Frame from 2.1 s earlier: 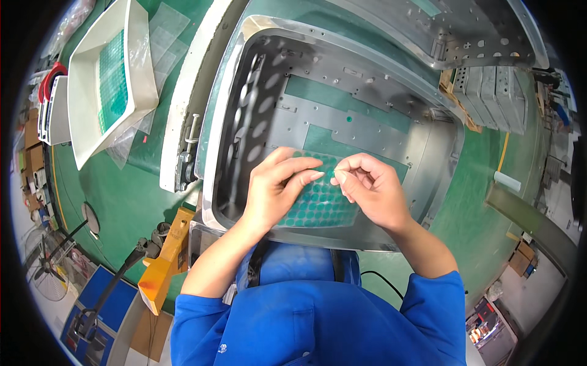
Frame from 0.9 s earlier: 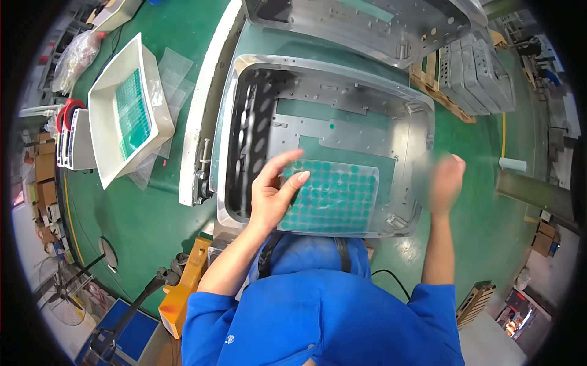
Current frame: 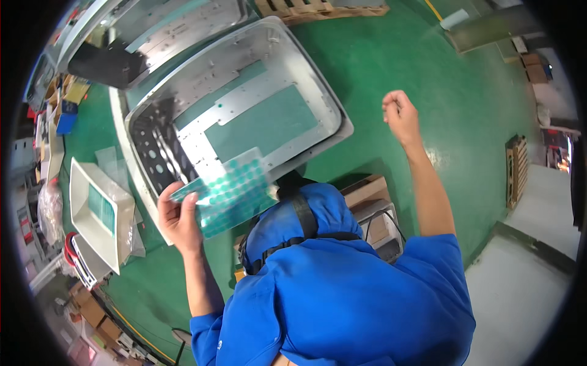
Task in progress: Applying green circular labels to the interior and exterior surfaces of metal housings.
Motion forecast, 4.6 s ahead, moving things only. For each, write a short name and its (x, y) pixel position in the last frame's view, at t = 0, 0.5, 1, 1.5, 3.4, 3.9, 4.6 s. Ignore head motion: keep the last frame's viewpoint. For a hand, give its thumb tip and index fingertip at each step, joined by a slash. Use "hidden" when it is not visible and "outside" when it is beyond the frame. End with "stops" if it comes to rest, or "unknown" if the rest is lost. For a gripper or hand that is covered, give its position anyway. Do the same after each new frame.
clear sheet of green dot labels: (229, 194) (223, 208) (221, 186) (220, 154) hidden (219, 167) (217, 166)
left hand: (194, 193)/(180, 182) (214, 206)/(206, 197) (202, 176)/(200, 173) (201, 147)/(200, 152) unknown
right hand: (388, 102)/(385, 102) (230, 190)/(222, 183) (219, 156)/(212, 152) (218, 116)/(218, 114) (244, 73)/(245, 71) (244, 74)/(245, 71) (251, 73)/(237, 67)

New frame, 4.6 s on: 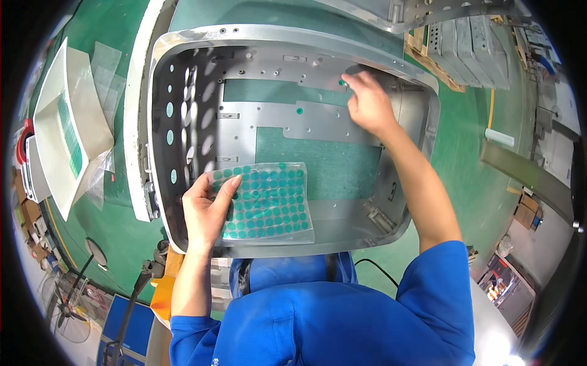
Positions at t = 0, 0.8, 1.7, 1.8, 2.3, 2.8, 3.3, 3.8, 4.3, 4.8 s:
clear sheet of green dot labels: (264, 202) (264, 239) (259, 232) (259, 229) (260, 229) (259, 229) (258, 265) (253, 292) (250, 266) (246, 268)
green circular label: hidden hidden hidden hidden hidden hidden hidden hidden (213, 210) (230, 176)
left hand: (236, 180)/(231, 179) (236, 223)/(227, 221) (224, 216)/(220, 214) (224, 215)/(219, 212) (225, 214)/(219, 212) (225, 214)/(219, 212) (225, 246)/(216, 243) (237, 268)/(232, 266) (226, 252)/(224, 248) (227, 254)/(223, 251)
right hand: (357, 97)/(347, 75) (288, 216)/(281, 199) (318, 126)/(318, 125) (318, 128)/(319, 125) (316, 126)/(317, 124) (315, 128)/(315, 125) (273, 207)/(268, 191) (250, 264)/(247, 265) (240, 183)/(242, 181) (251, 159)/(251, 159)

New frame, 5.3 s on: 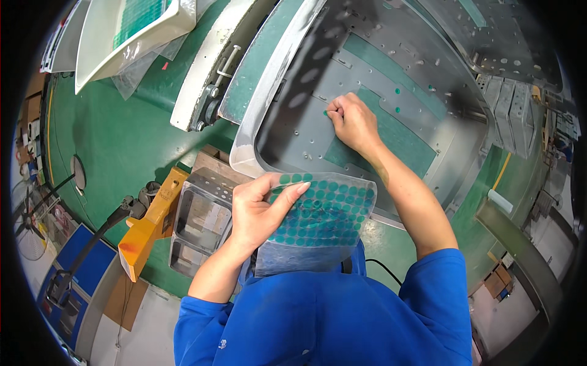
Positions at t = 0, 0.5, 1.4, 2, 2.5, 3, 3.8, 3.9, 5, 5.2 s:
clear sheet of green dot labels: (319, 211) (320, 210) (327, 189) (296, 140) (317, 141) (325, 143) (339, 138) (339, 138) (315, 129) (316, 126)
large metal housing with cutouts: (377, 112) (377, 112) (377, 112) (380, 121) (390, 123) (389, 127) stops
green circular label: (326, 113) (326, 112) (351, 131) stops
left hand: (303, 188)/(296, 184) (303, 187)/(297, 181) (314, 158)/(302, 157) (275, 125)/(268, 117) (297, 124)/(292, 116) (305, 127)/(296, 120) (306, 122)/(292, 113) (307, 122)/(291, 113) (303, 111)/(284, 113) (302, 107)/(286, 103)
right hand: (332, 114)/(334, 113) (331, 114)/(334, 111) (416, 156)/(420, 150) (432, 200)/(431, 196) (437, 199)/(436, 191) (434, 199)/(433, 194) (434, 197)/(432, 194) stops

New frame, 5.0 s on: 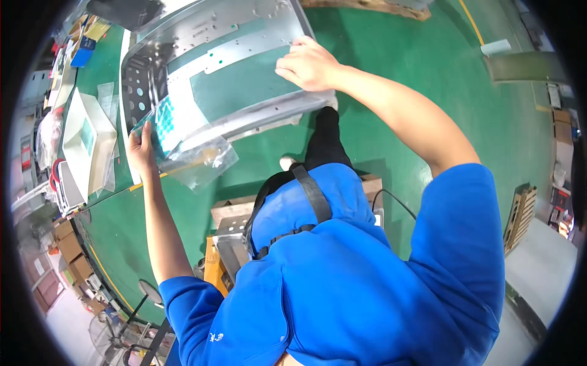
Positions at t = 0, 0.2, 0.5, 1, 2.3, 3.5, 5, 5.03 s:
clear sheet of green dot labels: (170, 124) (174, 122) (177, 122) (181, 120) (129, 125) (163, 149) (175, 126) (181, 127)
left hand: (146, 123)/(147, 131) (149, 122)/(148, 127) (151, 122)/(149, 127) (153, 123)/(151, 128) (105, 130)/(109, 132) (152, 138)/(151, 133) (173, 114)/(174, 116) (175, 112)/(176, 115)
right hand: (280, 71)/(286, 70) (283, 71)/(288, 71) (282, 72)/(289, 73) (284, 71)/(289, 73) (291, 65)/(293, 63) (171, 125)/(170, 106) (183, 96)/(183, 93) (188, 92)/(189, 90)

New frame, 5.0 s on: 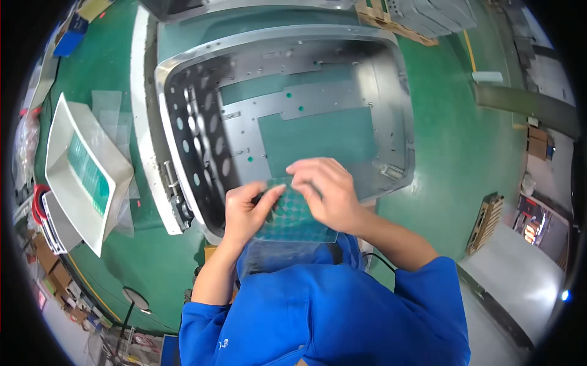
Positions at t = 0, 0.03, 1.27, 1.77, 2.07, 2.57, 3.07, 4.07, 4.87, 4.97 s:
clear sheet of green dot labels: (293, 212) (293, 209) (285, 203) (284, 203) (285, 203) (285, 204) (287, 201) (323, 250) (307, 254) (297, 257)
green circular label: hidden hidden hidden hidden hidden hidden hidden (297, 231) (314, 177) (314, 176)
left hand: (278, 191)/(276, 191) (279, 187)/(276, 189) (252, 181)/(249, 182) (252, 181)/(249, 182) (252, 180)/(249, 182) (252, 181)/(250, 184) (253, 181)/(251, 183) (295, 240)/(293, 233) (273, 260)/(272, 259) (262, 270)/(262, 269)
right hand: (303, 178)/(302, 174) (307, 173)/(307, 169) (371, 136)/(372, 138) (371, 134)/(372, 139) (370, 135)/(371, 138) (370, 138)/(371, 137) (367, 146)/(376, 137) (310, 230)/(304, 226) (313, 173)/(312, 172) (316, 172)/(315, 170)

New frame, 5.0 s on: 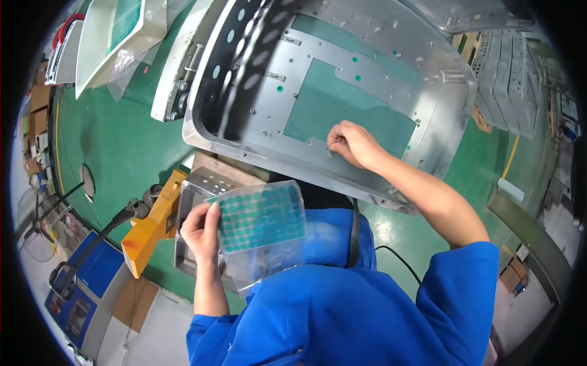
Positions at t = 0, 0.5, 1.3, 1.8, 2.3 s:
clear sheet of green dot labels: (260, 217) (259, 220) (267, 221) (269, 221) (228, 201)
left hand: (216, 206)/(216, 205) (213, 209)/(212, 209) (220, 210)/(221, 209) (223, 210)/(221, 209) (182, 188)/(182, 186)
right hand: (334, 146)/(334, 144) (333, 148)/(333, 147) (333, 149)/(333, 148) (328, 149)/(333, 134) (331, 139)/(337, 127)

